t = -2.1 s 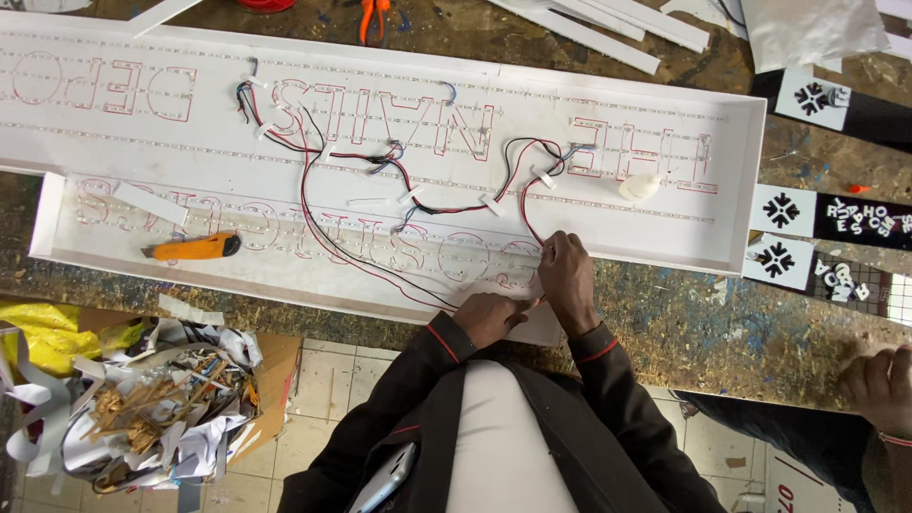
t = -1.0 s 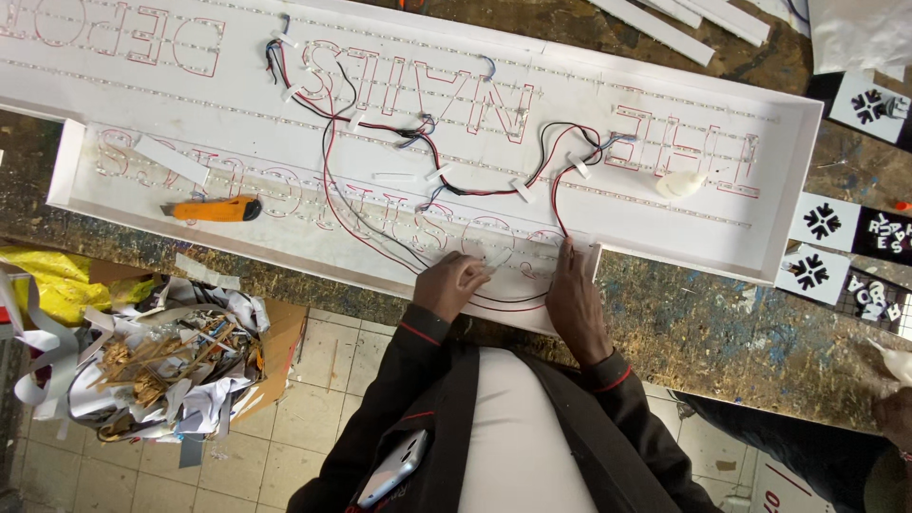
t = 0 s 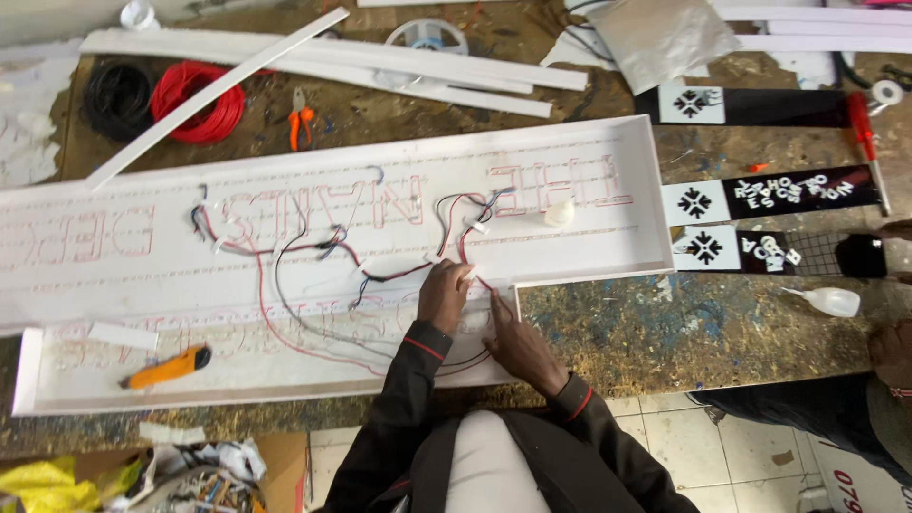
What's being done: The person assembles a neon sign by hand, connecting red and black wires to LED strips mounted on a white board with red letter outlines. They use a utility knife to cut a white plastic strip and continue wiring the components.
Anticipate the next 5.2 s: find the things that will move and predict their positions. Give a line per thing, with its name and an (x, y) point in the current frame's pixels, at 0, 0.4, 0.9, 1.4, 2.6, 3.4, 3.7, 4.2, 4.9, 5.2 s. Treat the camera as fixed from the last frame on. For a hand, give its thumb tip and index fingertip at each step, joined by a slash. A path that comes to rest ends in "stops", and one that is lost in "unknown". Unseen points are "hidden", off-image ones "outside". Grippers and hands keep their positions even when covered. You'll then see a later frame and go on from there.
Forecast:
red and black wire pair: (486, 286) (486, 285) (496, 293) (493, 302) (501, 301) (491, 292) (496, 298) (490, 288) stops
small white plastic strip: (469, 274) (467, 266) (483, 283) (489, 323) (487, 272) (546, 313) (525, 304) (497, 293) (486, 276) (474, 269)
left hand: (469, 283)/(473, 267) (463, 276)/(479, 259) (478, 287)/(484, 277) (486, 325)/(493, 305) (511, 324)/(503, 323) (498, 297)/(492, 307) (500, 296)/(494, 302) (499, 291)/(490, 300) (488, 271)/(478, 282) (483, 272)/(475, 276)
right hand: (477, 341)/(486, 284) (475, 346)/(490, 289) (477, 345)/(493, 296) (495, 311)/(496, 316) (493, 270)/(489, 265) (554, 299)/(534, 304) (511, 313)/(510, 321) (496, 326)/(509, 332) (505, 326)/(509, 314) (502, 317)/(505, 301)

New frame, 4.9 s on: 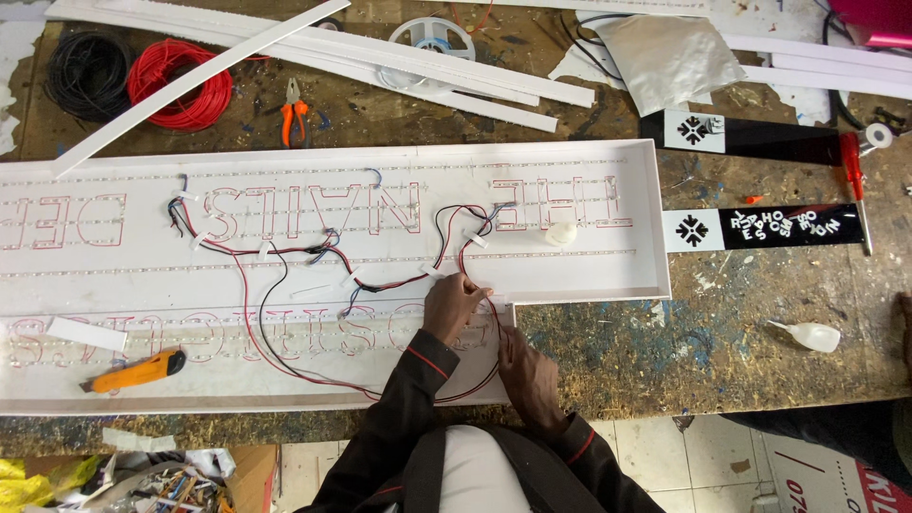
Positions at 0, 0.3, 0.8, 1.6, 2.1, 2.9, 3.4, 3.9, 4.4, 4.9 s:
small white plastic strip: (484, 292) (474, 285) (488, 287) (486, 294) (487, 300) (503, 311) (496, 287) (488, 299) stops
left hand: (487, 288)/(476, 298) (483, 289)/(474, 293) (495, 286)/(475, 287) (493, 297)/(490, 293) (494, 301)/(486, 290) (505, 312)/(475, 282) (510, 310)/(476, 276) (506, 310)/(474, 278) (506, 310)/(482, 301) (505, 309)/(480, 296)
right hand: (501, 346)/(505, 333) (499, 337)/(502, 319) (485, 349)/(490, 320) (478, 363)/(507, 327) (492, 359)/(507, 335) (516, 334)/(512, 313) (487, 291)/(487, 281) (482, 297)/(495, 296) stops

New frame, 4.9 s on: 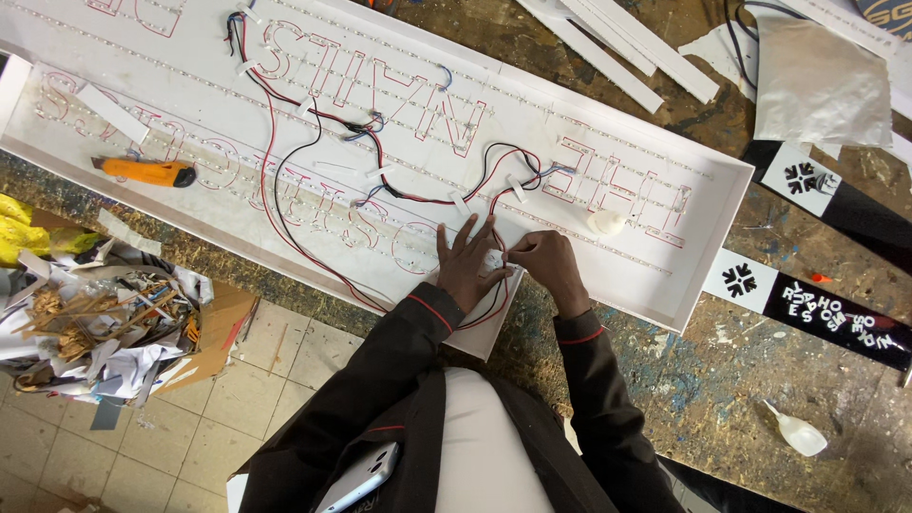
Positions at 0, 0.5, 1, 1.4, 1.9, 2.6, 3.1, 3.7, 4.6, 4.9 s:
small white plastic strip: (499, 256) (514, 260) (511, 259) (500, 269) (482, 259) (468, 236) (475, 243) (473, 240) (484, 243) (495, 246)
white glue bottle: (606, 222) (606, 222) (588, 244) (589, 257) (562, 257) (570, 258) (539, 256) (590, 233) (590, 246) (590, 246)
left hand: (515, 271)/(497, 248) (503, 255)/(495, 255) (509, 250)/(505, 248) (501, 264)/(497, 263) (486, 260)/(486, 257) (472, 244)/(473, 223) (481, 253)/(476, 231) (471, 244)/(468, 238) (480, 245)/(488, 241) (488, 246)/(497, 245)
right hand: (502, 247)/(510, 252) (524, 255)/(533, 260) (602, 239)/(596, 237) (586, 248)/(591, 251) (558, 244)/(567, 246) (564, 245)/(574, 246) (528, 243)/(542, 240) (594, 232)/(606, 231) (494, 281)/(498, 279) (500, 277)/(502, 284)

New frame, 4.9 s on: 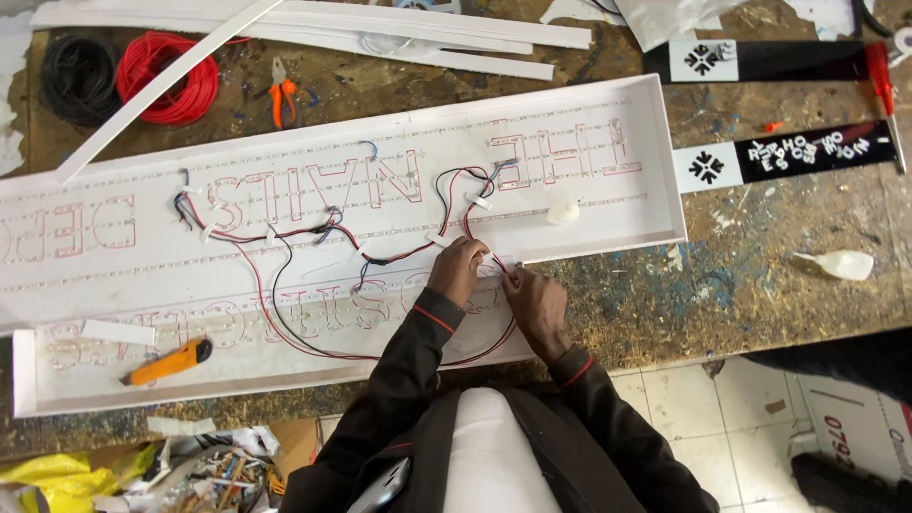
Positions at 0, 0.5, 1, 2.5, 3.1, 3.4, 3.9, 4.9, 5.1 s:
small white plastic strip: (486, 256) (488, 250) hidden (481, 247) (469, 241) (482, 254) (502, 259) stops
left hand: (480, 260)/(487, 255) (482, 254)/(488, 245) (474, 235)/(478, 229) (488, 249)/(481, 245) (478, 247)/(477, 231) (485, 249)/(484, 249) (498, 253)/(495, 251) (493, 258)/(498, 256) (495, 266)/(498, 262)

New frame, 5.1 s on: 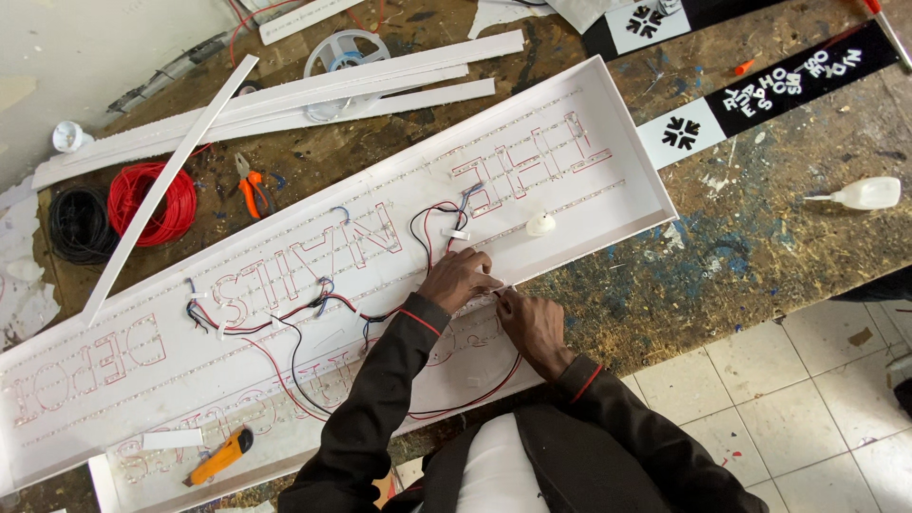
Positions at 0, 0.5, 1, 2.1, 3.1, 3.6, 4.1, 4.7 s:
small white plastic strip: (500, 288) (493, 291) (487, 289) hidden hidden (480, 299) stops
left hand: (490, 292)/(493, 288) (490, 292)/(494, 288) (498, 287)/(490, 283) (481, 276)/(494, 280) (478, 286)/(489, 283) (482, 314)/(487, 308) (305, 389)/(296, 381) (364, 337)/(358, 324)
right hand: (497, 301)/(511, 310) (502, 302)/(512, 315) (503, 324)/(504, 313) (487, 331)/(477, 288) (500, 309)/(490, 304) (500, 329)/(492, 313) (457, 375)/(452, 347) (419, 323)/(421, 299)

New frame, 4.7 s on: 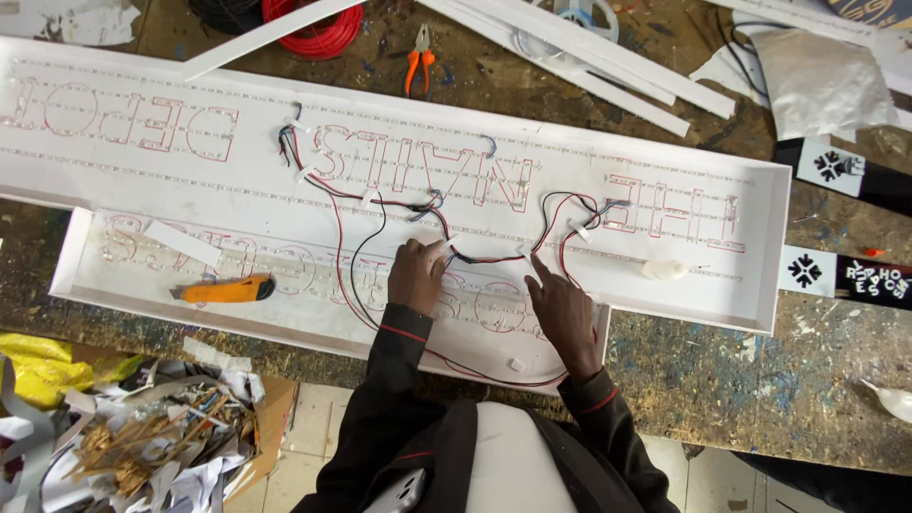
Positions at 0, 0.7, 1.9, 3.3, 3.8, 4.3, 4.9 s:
tiny white plastic piece: (516, 365) (510, 359) hidden hidden (583, 272) stops
left hand: (443, 260)/(441, 245) (516, 360)/(519, 353) (557, 206)/(545, 188) (559, 203)/(555, 203) (565, 197)/(565, 198) (557, 204)/(565, 199) (568, 197)/(566, 198)
right hand: (528, 280)/(531, 260) (548, 327)/(550, 324) (591, 252)/(589, 251) (584, 230)/(590, 218) (581, 208)/(587, 226) (581, 204)/(586, 211) (585, 206)/(587, 208)

